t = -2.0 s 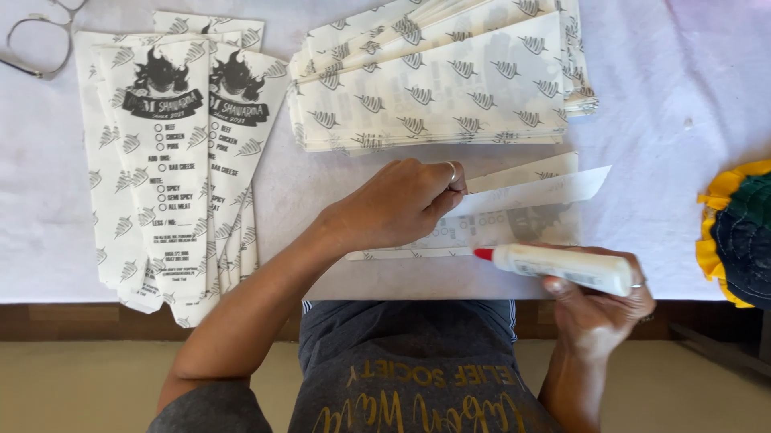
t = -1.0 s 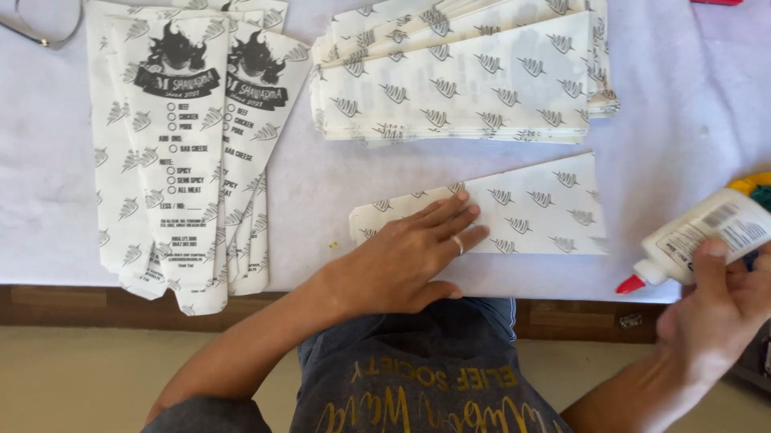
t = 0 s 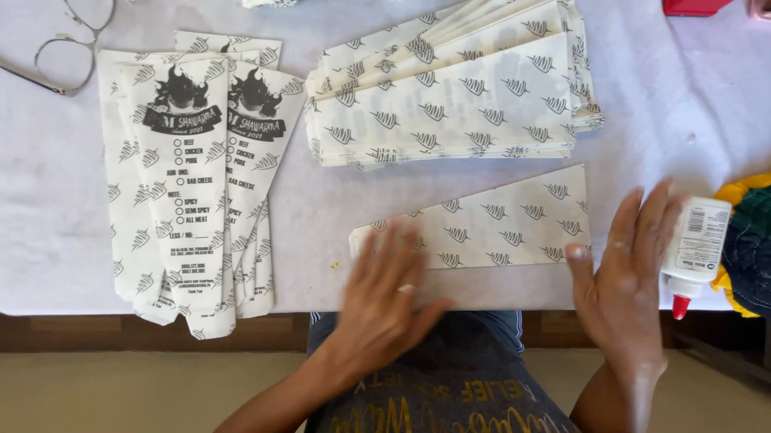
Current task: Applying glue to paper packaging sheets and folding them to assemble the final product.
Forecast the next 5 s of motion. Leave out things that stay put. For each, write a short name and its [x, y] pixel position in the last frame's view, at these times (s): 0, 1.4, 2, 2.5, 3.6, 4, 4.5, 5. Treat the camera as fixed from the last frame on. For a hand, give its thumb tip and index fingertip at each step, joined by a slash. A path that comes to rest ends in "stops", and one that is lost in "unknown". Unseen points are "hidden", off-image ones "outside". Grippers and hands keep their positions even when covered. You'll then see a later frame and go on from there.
white glue bottle with red nozzle: [696, 248] [688, 248] [701, 283] [576, 275] [654, 270] [493, 250] [631, 239] [702, 251]
printed paper shawarma sleeve: [446, 108] [492, 215] [494, 212] [499, 207] [503, 213] [499, 211] stops
left hand: [458, 307]/[428, 259] [451, 252]/[454, 223] [443, 236]/[455, 223] [432, 222]/[436, 227] [447, 208]/[437, 214] [444, 189]/[443, 192] [452, 249]/[451, 223] [451, 288]/[470, 239]
right hand: [571, 244]/[634, 194] [688, 254]/[737, 243] [700, 305]/[764, 270] [557, 286]/[592, 262] [636, 276]/[665, 268] [482, 268]/[510, 240] [621, 247]/[655, 223] [507, 284]/[524, 233]

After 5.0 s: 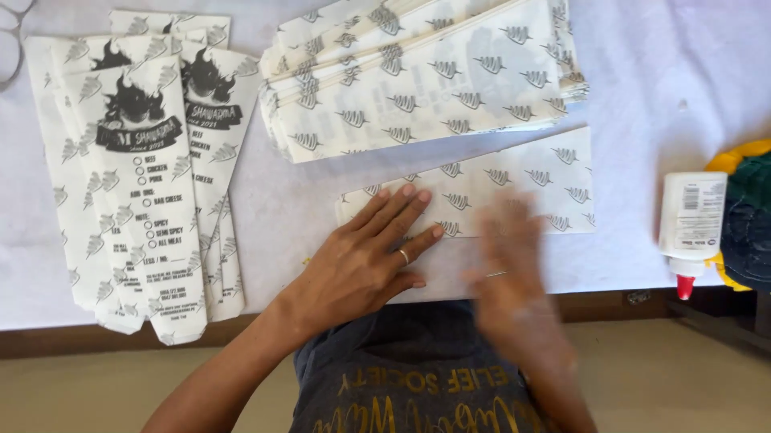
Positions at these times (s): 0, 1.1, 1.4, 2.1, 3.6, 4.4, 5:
white glue bottle with red nozzle: [692, 224] [692, 224] [692, 224] [689, 229] [695, 243] [696, 244] [528, 245]
printed paper shawarma sleeve: [470, 195] [477, 303] [223, 170] [144, 191] stops
printed paper shawarma sleeve: [424, 90] [419, 89] [459, 175] [485, 195] [491, 199] [495, 198] [497, 195]
left hand: [429, 278]/[445, 227] [447, 325]/[459, 310] [200, 231]/[181, 233] [446, 237]/[452, 218] [440, 205]/[426, 215] [442, 200]/[425, 215] [435, 190]/[440, 197]
right hand: [486, 271]/[502, 216] [476, 139]/[468, 98] [521, 190]/[509, 175] [653, 236]/[703, 224] [696, 243]/[754, 227] [705, 243]/[752, 223] [523, 261]/[560, 237]

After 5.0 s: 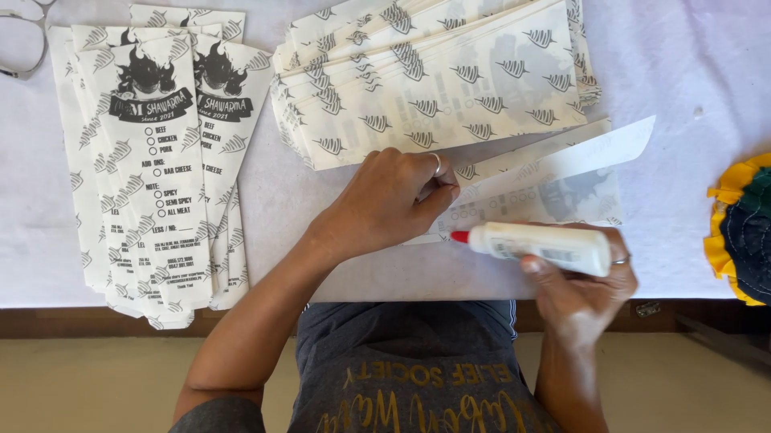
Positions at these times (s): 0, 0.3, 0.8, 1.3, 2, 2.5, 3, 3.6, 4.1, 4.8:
white glue bottle with red nozzle: [536, 245] [457, 245] [698, 229] [706, 236] [706, 236] [706, 236] [706, 236] [706, 236] [700, 229] [573, 224]
printed paper shawarma sleeve: [506, 192] [504, 191] [497, 193] [509, 192] [501, 196] [498, 257] [155, 147] [159, 172] stops
printed paper shawarma sleeve: [443, 94] [443, 94] [443, 94] [443, 94] [443, 94] [443, 94] [431, 96] [447, 150] [456, 190] [463, 185]
left hand: [444, 185]/[449, 193] [451, 181]/[451, 186] [445, 267]/[462, 228] [446, 268]/[469, 235] [522, 300]/[498, 183] [460, 291]/[476, 264] [172, 216]/[171, 222] [382, 195]/[375, 175] [449, 224]/[458, 206] [447, 196]/[435, 199]
right hand: [530, 261]/[569, 238] [447, 262]/[478, 232] [711, 227]/[747, 207] [480, 287]/[531, 211] [539, 238]/[613, 184] [565, 215]/[589, 174] [500, 142]/[507, 87] [520, 179]/[503, 173] [683, 223]/[742, 200] [568, 236]/[612, 211]

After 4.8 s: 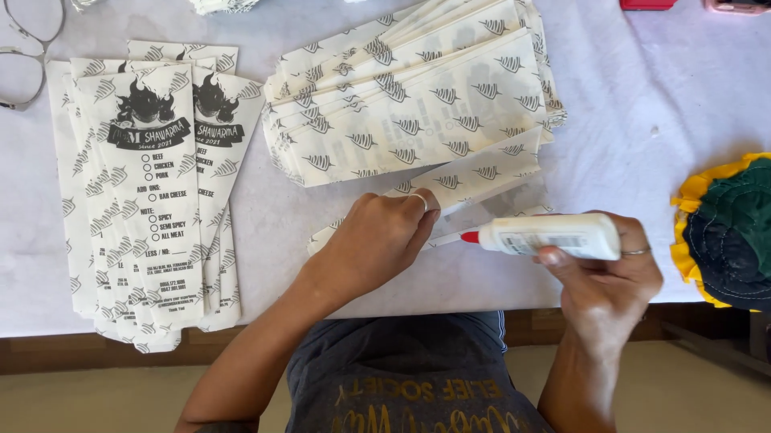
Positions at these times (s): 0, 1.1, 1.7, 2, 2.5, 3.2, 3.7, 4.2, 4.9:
white glue bottle with red nozzle: [548, 236] [542, 228] [392, 256] [648, 226] [655, 229] [655, 229] [655, 229] [655, 229] [661, 237]
printed paper shawarma sleeve: [446, 202] [450, 206] [442, 203] [439, 201] [439, 202] [451, 213] [38, 186] [150, 202] [150, 202]
printed paper shawarma sleeve: [416, 118] [416, 118] [416, 118] [416, 118] [416, 118] [416, 118] [415, 116] [434, 206] [442, 204]
left hand: [430, 213]/[419, 216] [423, 195]/[418, 207] [420, 184]/[423, 192] [427, 261]/[434, 226] [408, 287]/[419, 241] [437, 226]/[411, 201] [32, 256]/[53, 244] [403, 250]/[388, 220] [416, 247]/[427, 228]
right hand: [545, 247]/[583, 222] [547, 238]/[580, 222] [403, 269]/[429, 237] [663, 208]/[663, 213] [427, 304]/[442, 233] [578, 181]/[607, 153] [453, 160]/[444, 116] [473, 227]/[458, 213] [642, 229]/[670, 222]

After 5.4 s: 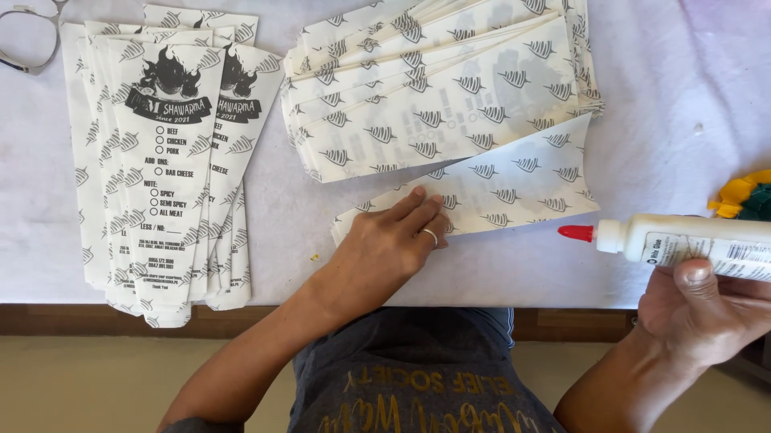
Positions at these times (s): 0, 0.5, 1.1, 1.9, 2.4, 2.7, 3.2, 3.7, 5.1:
white glue bottle with red nozzle: [687, 244] [680, 242] [683, 240] [689, 240] [690, 241] [701, 240] [704, 230] [708, 236] [630, 245]
left hand: [433, 226]/[439, 217] [430, 220]/[429, 224] [438, 227]/[425, 226] [431, 227]/[440, 222] [425, 226]/[436, 222] [428, 223]/[436, 224] [511, 212]/[508, 205] [505, 215]/[513, 208] [487, 209]/[500, 220]
right hand: [697, 266]/[753, 212] [687, 261]/[740, 214] [691, 258]/[739, 215] [701, 254]/[743, 215] [704, 257]/[745, 215] [729, 251]/outside [722, 233]/[729, 210] [727, 243]/[738, 220] [639, 252]/[649, 219]

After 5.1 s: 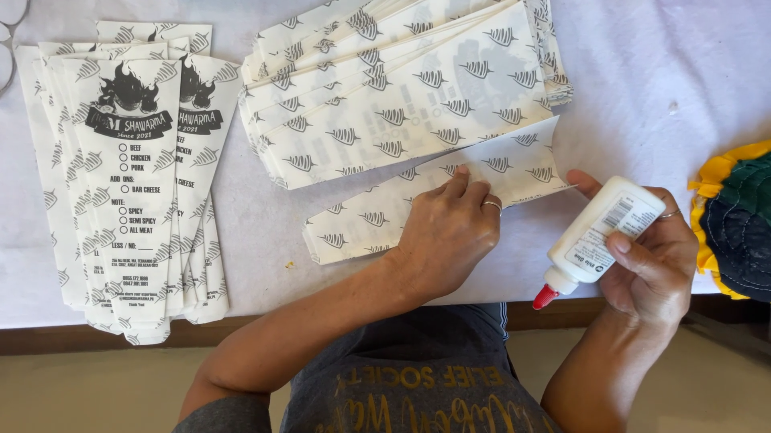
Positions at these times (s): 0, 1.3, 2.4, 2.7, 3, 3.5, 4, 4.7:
white glue bottle with red nozzle: [602, 235] [608, 232] [620, 225] [497, 236] [426, 248] [603, 222] [627, 198] [627, 198]
printed paper shawarma sleeve: [442, 198] [447, 204] [453, 199] [458, 200] [461, 194] [449, 196] [446, 198] [442, 201]
left hand: [461, 205]/[475, 216] [477, 185]/[473, 175] [457, 175]/[495, 144] [479, 175]/[494, 157] [475, 174]/[497, 144] [427, 206]/[473, 194] [413, 287]/[396, 236] [357, 272]/[344, 268]
right hand: [614, 240]/[623, 205] [600, 245]/[657, 236] [613, 233]/[676, 226] [494, 245]/[544, 220] [425, 259]/[463, 228] [596, 226]/[641, 186] [459, 283]/[471, 224] [497, 259]/[555, 199]

